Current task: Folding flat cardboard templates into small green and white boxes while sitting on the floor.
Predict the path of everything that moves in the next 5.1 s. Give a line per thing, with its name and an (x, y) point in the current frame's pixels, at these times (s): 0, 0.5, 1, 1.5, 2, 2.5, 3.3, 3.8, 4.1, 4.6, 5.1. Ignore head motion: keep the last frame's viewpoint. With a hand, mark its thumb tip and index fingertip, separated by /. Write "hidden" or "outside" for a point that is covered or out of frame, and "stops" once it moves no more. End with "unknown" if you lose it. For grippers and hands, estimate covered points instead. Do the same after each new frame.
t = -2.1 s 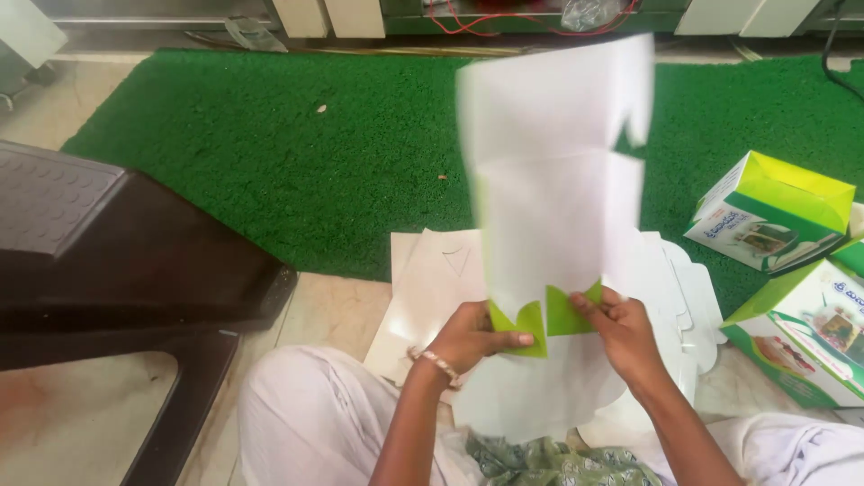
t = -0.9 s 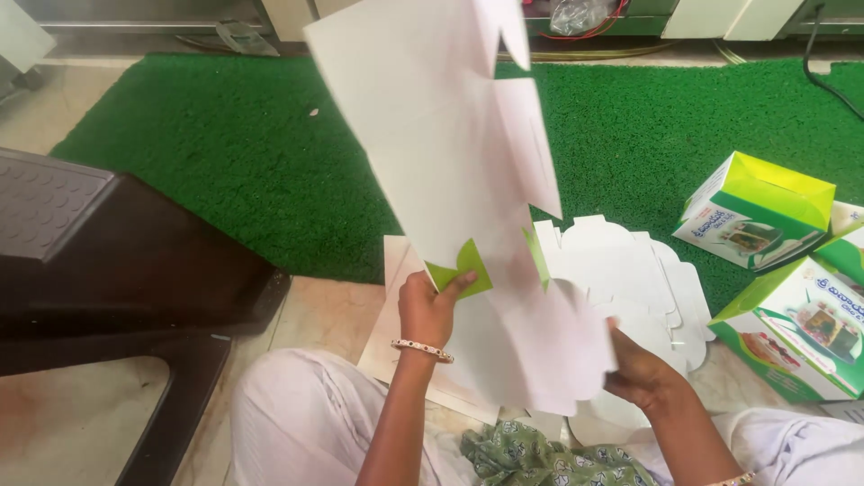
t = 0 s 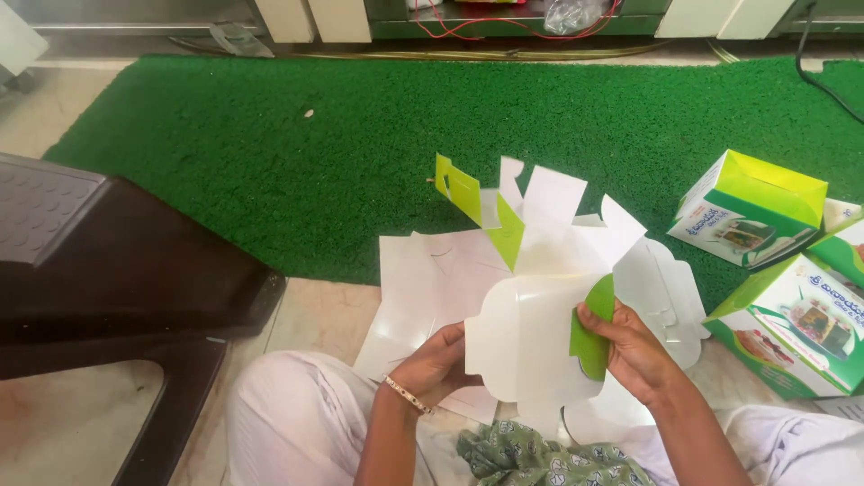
green and white cardboard box template: (540, 277) (529, 278) (519, 278) (498, 279) (506, 288) (508, 304) (512, 258) (495, 287) (503, 294) (508, 297) (521, 284)
left hand: (476, 332)/(497, 323) (492, 339)/(515, 337) (514, 323)/(516, 321) (494, 307)/(485, 285) (480, 302)/(455, 314) (491, 345)/(473, 333) (476, 217)/(470, 231) (501, 275)/(496, 256) (504, 280)/(497, 263) (521, 288)/(512, 267) (529, 279)/(529, 260)
right hand: (584, 307)/(571, 299) (564, 309)/(555, 291) (540, 316)/(551, 292) (540, 401)/(527, 369) (512, 411)/(511, 407) (547, 318)/(547, 304) (578, 280)/(552, 251) (555, 309)/(516, 266) (572, 312)/(523, 277) (568, 317)/(527, 284) (562, 309)/(540, 273)

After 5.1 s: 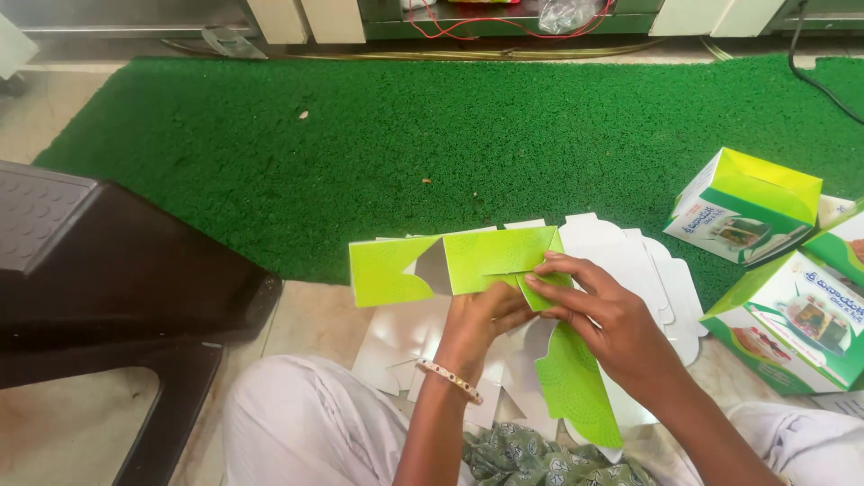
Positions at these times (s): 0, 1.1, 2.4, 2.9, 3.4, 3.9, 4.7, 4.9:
green and white cardboard box template: (510, 290) (507, 292) (523, 304) (515, 320) stops
left hand: (518, 284)/(519, 265) (469, 277)/(489, 268) (502, 328)/(501, 329) (510, 360)/(508, 352) (519, 360)/(518, 346) (520, 366)/(521, 358) (532, 375)/(537, 345) (534, 374)/(536, 344)
right hand: (552, 315)/(528, 280) (527, 376)/(525, 312) (552, 328)/(565, 300) (551, 350)/(561, 320) (556, 354)/(561, 328) (554, 363)/(551, 326) (558, 359)/(556, 340) (566, 351)/(556, 337)

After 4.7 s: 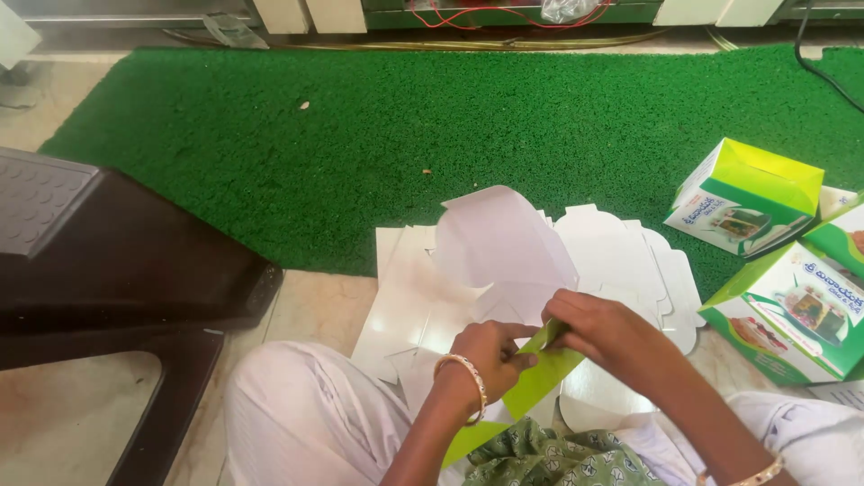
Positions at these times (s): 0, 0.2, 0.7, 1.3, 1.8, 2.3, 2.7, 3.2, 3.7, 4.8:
green and white cardboard box template: (513, 313) (516, 311) (517, 293) (525, 307) (475, 299) (465, 269) (496, 248) (501, 222) (510, 217) (493, 217)
left hand: (533, 359)/(537, 331) (534, 359)/(537, 330) (537, 324)/(534, 303) (516, 371)/(525, 342) (483, 261)/(482, 256) (466, 254)/(472, 241) (502, 240)/(498, 241) (503, 192)/(518, 205) (518, 183)/(532, 185) (479, 147)/(508, 189)
right hand: (558, 344)/(557, 325) (566, 336)/(557, 322) (560, 311)/(531, 285) (549, 349)/(536, 313) (521, 398)/(524, 309) (570, 345)/(526, 315) (561, 268)/(558, 235) (536, 195)/(531, 186) (552, 201)/(541, 171) (562, 222)/(541, 172)

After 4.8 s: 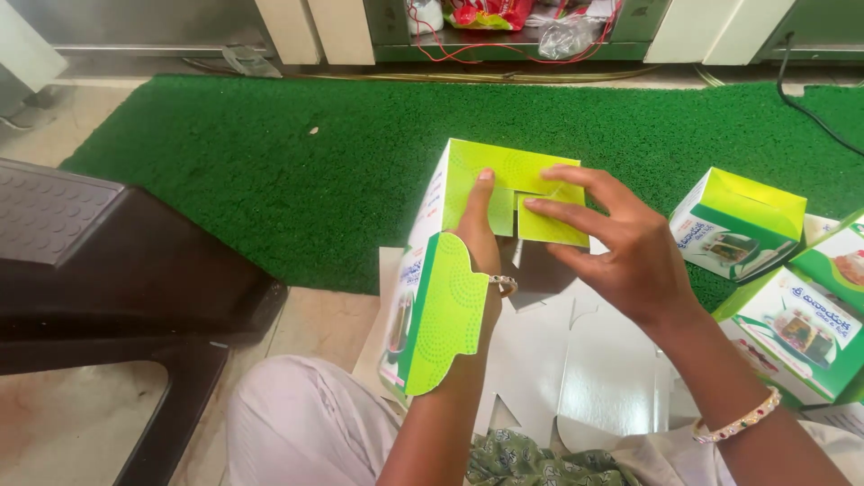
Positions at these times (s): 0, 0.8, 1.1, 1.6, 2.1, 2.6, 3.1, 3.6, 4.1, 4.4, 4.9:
green and white cardboard box template: (489, 243) (503, 301) (499, 295) (443, 297) (459, 286) (464, 302) (472, 344) (474, 343) (478, 344) (491, 350) (493, 341)
left hand: (475, 179)/(503, 218) (486, 418)/(488, 346) (478, 335)/(482, 349) (470, 335)/(471, 336) (466, 304)/(454, 305) (475, 318)/(474, 315) (483, 344)/(491, 341) (495, 381)/(503, 345) (485, 351)/(495, 350) (499, 356)/(509, 358) (501, 350)/(515, 345)
right hand: (552, 248)/(531, 203) (546, 250)/(536, 240) (536, 252)/(532, 233) (489, 351)/(485, 328) (545, 264)/(551, 265) (514, 300)/(525, 295) (506, 357)/(507, 323) (518, 357)/(515, 328) (507, 368)/(505, 331) (526, 372)/(514, 319) (533, 353)/(524, 313)

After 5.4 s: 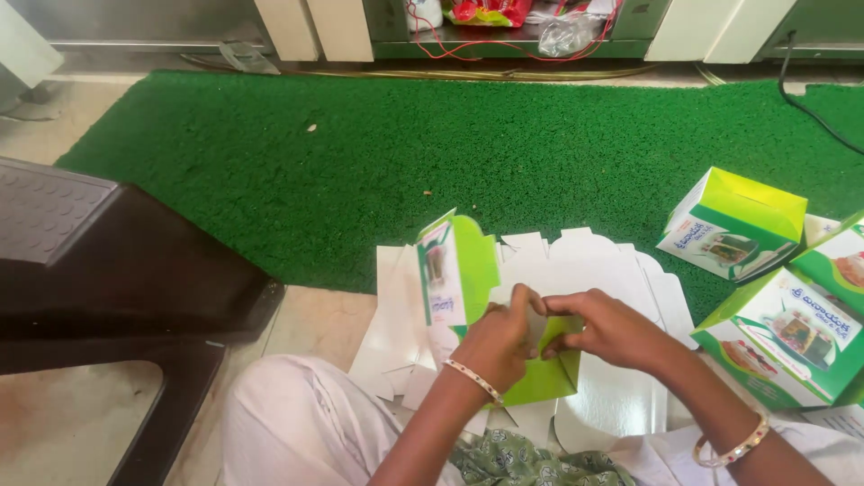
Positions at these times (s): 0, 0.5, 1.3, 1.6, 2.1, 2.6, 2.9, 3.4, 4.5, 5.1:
green and white cardboard box template: (497, 317) (508, 316) (514, 315) (502, 315) (489, 325) (476, 326) (480, 299) (494, 255) (544, 176) (560, 215)
left hand: (530, 351)/(533, 307) (530, 344)/(542, 306) (541, 339)/(568, 291) (488, 332)/(415, 280) (473, 361)/(413, 300) (461, 351)/(434, 303) (450, 339)/(427, 287) (473, 284)/(452, 266) (530, 192)/(483, 146) (524, 221)/(460, 197)
right hand: (555, 346)/(537, 312) (557, 360)/(557, 338) (536, 363)/(521, 306) (506, 347)/(505, 320) (522, 291)/(538, 284) (496, 323)/(493, 283) (528, 288)/(530, 245) (492, 291)/(506, 226) (532, 196)/(538, 132) (538, 233)/(537, 185)

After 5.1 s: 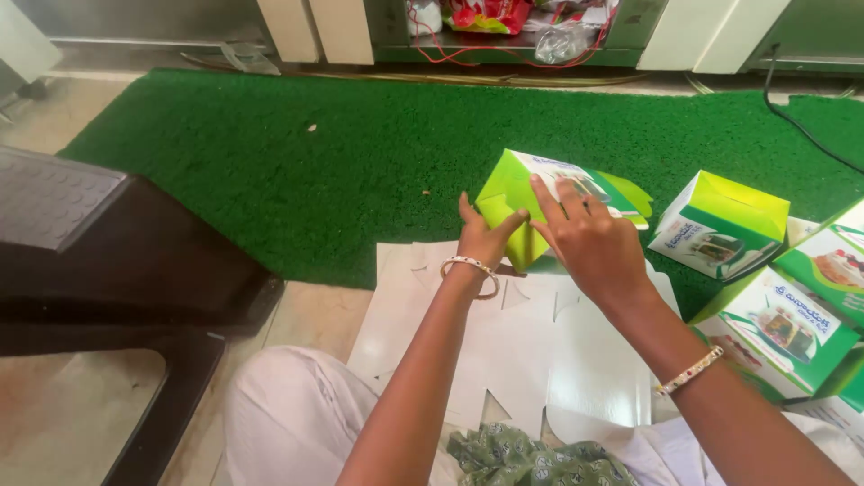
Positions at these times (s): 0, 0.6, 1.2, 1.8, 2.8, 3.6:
green and white cardboard box template: (556, 209) (543, 275) (536, 274) (538, 275) (555, 275) (513, 311)
left hand: (521, 215)/(458, 192) (513, 290)/(479, 254) (520, 294)/(479, 273) (513, 292)/(484, 277) (510, 297)/(491, 284) (453, 298)/(463, 280)
right hand: (535, 226)/(536, 179) (522, 285)/(514, 247) (513, 291)/(511, 247) (528, 285)/(522, 246) (530, 315)/(509, 272) (577, 351)/(516, 269)

